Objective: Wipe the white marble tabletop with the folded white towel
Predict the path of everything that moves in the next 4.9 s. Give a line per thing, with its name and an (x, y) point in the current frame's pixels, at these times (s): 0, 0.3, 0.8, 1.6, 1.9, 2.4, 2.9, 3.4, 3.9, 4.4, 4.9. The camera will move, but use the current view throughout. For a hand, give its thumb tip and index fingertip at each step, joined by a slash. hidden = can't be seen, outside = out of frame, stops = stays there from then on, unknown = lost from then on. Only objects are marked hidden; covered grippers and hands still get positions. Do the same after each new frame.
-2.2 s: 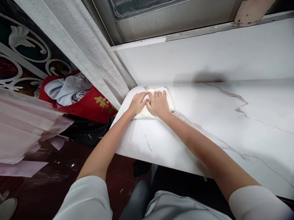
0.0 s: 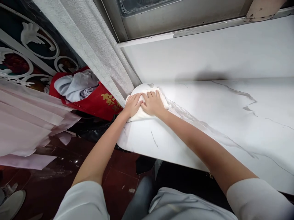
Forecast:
folded white towel: (146, 105) (151, 91) (155, 93) (173, 138) (174, 128) (179, 92) (182, 93) (196, 121) (226, 153) (221, 119) (224, 92)
left hand: (141, 101)/(143, 95) (149, 87)/(151, 83) (151, 89)/(153, 84) (168, 133)/(167, 120) (170, 123)/(170, 112) (176, 87)/(176, 81) (179, 87)/(179, 81) (194, 114)/(193, 104) (222, 145)/(217, 128) (221, 109)/(219, 100) (222, 84)/(222, 78)
right hand: (143, 102)/(143, 95) (151, 88)/(151, 83) (154, 90)/(154, 83) (171, 137)/(169, 121) (174, 126)/(172, 113) (179, 88)/(176, 82) (183, 88)/(179, 83) (199, 118)/(195, 105) (226, 152)/(219, 131) (223, 114)/(217, 100) (224, 86)/(220, 79)

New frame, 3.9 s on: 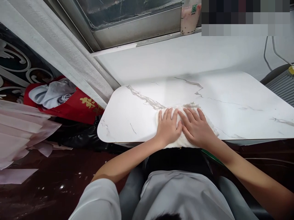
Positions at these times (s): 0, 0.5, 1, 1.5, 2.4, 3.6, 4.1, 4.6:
folded white towel: (183, 126) (182, 104) (184, 85) (187, 89) (212, 122) (209, 81) (227, 97) (250, 122)
left hand: (179, 121)/(177, 110) (180, 97)/(179, 90) (180, 79)/(181, 75) (185, 85)/(184, 80) unknown
right hand: (181, 124)/(178, 112) (181, 100)/(178, 91) (182, 80)/(180, 75) (187, 86)/(185, 80) (213, 121)/(209, 107) (212, 75)/(208, 70) (229, 94)/(223, 85) (255, 122)/(248, 105)

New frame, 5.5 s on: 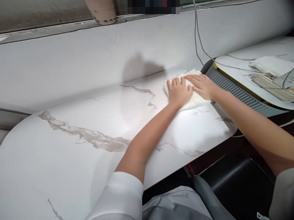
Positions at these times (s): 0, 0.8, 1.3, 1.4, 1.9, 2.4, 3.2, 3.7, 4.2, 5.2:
folded white towel: (188, 91) (183, 83) (201, 114) (200, 121) (190, 130) (160, 95) (151, 90) (156, 131) (151, 150) (124, 98)
left hand: (188, 86)/(184, 79) (182, 79)/(180, 73) (198, 109)/(193, 97) (199, 116)/(193, 103) (190, 125)/(184, 110) (158, 88)/(157, 81) (148, 84)/(149, 78) (151, 125)/(149, 111) (147, 142)/(145, 125) (118, 93)/(119, 85)
right hand: (190, 86)/(183, 78) (184, 81)/(180, 73) (201, 112)/(196, 98) (201, 119)/(196, 103) (191, 126)/(185, 110) (160, 89)/(157, 80) (152, 85)/(149, 77) (154, 127)/(151, 111) (149, 144)/(146, 125) (121, 93)/(120, 84)

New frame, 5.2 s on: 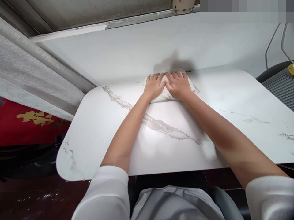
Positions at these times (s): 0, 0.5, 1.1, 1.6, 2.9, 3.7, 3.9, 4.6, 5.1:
folded white towel: (166, 87) (165, 117) (161, 147) (141, 107) (134, 116) (120, 136) (116, 116) (109, 95) (104, 101)
left hand: (163, 81)/(164, 75) (161, 111)/(162, 100) (156, 143)/(156, 126) (136, 101)/(139, 93) (123, 106)/(128, 99) (109, 125)/(114, 115) (105, 108)/(111, 101) (101, 86)/(106, 81) (96, 93)/(102, 88)
right hand: (167, 81)/(166, 74) (164, 113)/(164, 99) (158, 146)/(157, 125) (140, 103)/(140, 93) (134, 110)/(132, 99) (115, 134)/(116, 117) (113, 112)/(113, 103) (107, 88)/(108, 85) (101, 97)/(104, 88)

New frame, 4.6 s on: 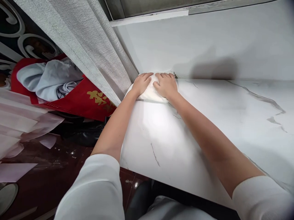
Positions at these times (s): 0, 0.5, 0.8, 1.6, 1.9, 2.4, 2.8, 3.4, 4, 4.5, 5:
folded white towel: (153, 88) (148, 93) (140, 113) (135, 143) (143, 114) (155, 88) (157, 88) (173, 127) (188, 153) (192, 98) (194, 91)
left hand: (149, 78)/(153, 74) (144, 85)/(149, 80) (135, 104)/(140, 97) (129, 130)/(136, 119) (137, 104)/(142, 97) (151, 79)/(155, 74) (153, 78)/(157, 74) (169, 118)/(170, 107) (184, 138)/(186, 123) (190, 90)/(192, 84) (192, 81)/(194, 75)
right hand: (156, 81)/(156, 78) (149, 90)/(152, 81) (140, 111)/(143, 98) (131, 144)/(135, 125) (141, 112)/(142, 99) (157, 84)/(156, 76) (159, 84)/(158, 76) (177, 127)/(174, 111) (191, 152)/(187, 129) (195, 97)/(191, 85) (199, 87)/(194, 78)

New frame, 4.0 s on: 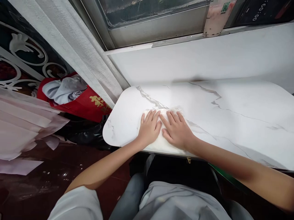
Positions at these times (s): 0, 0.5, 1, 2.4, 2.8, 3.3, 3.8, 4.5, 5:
folded white towel: (162, 131) (166, 96) (168, 91) (193, 125) (191, 94) (194, 92) (213, 118) (236, 135) (215, 94)
left hand: (158, 120)/(161, 112) (163, 90)/(165, 86) (165, 84)/(166, 81) (191, 116)/(190, 107) (188, 87)/(189, 83) (191, 86)/(191, 81) (215, 111)/(209, 101) (238, 126)/(234, 114) (215, 86)/(214, 81)
right hand: (163, 128)/(160, 115) (167, 94)/(165, 87) (170, 88)/(167, 82) (194, 118)/(190, 107) (191, 88)/(190, 83) (195, 86)/(195, 81) (217, 112)/(214, 102) (238, 126)/(236, 115) (220, 86)/(216, 81)

